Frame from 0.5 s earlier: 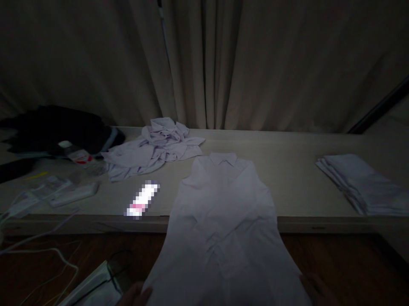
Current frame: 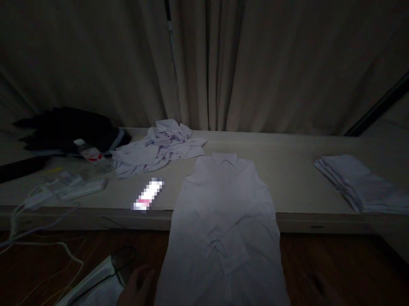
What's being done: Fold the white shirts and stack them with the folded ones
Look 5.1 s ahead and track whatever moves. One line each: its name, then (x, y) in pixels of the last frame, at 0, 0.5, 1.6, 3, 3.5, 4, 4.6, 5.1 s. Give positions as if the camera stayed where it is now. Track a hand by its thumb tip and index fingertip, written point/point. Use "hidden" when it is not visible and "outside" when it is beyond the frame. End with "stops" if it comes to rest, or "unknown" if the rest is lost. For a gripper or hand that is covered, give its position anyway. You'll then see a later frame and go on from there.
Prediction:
white collared button-up shirt: (225, 225) (225, 219) (225, 216) (223, 204) (223, 200) (221, 194) (222, 185) (221, 184)
left hand: (158, 263)/(158, 261) (195, 231)/(194, 231) (201, 230)/(199, 227) (191, 186)/(186, 179) (197, 186)/(190, 177) (202, 171)/(196, 164) (205, 169)/(198, 161) (205, 164)/(199, 158)
right hand: (300, 270)/(298, 269) (241, 243)/(243, 240) (246, 209)/(245, 214) unknown

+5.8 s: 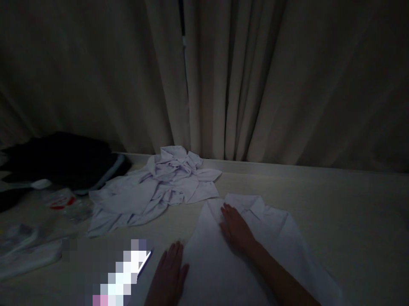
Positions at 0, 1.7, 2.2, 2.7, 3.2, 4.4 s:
white collared button-up shirt: (246, 270) (233, 271) (232, 273) (235, 269) (233, 266) (239, 302)
left hand: (184, 268)/(184, 246) (177, 254)/(180, 258) (174, 253)/(177, 259) (202, 270)/(199, 246) (203, 277)/(200, 251) (192, 281)/(183, 257)

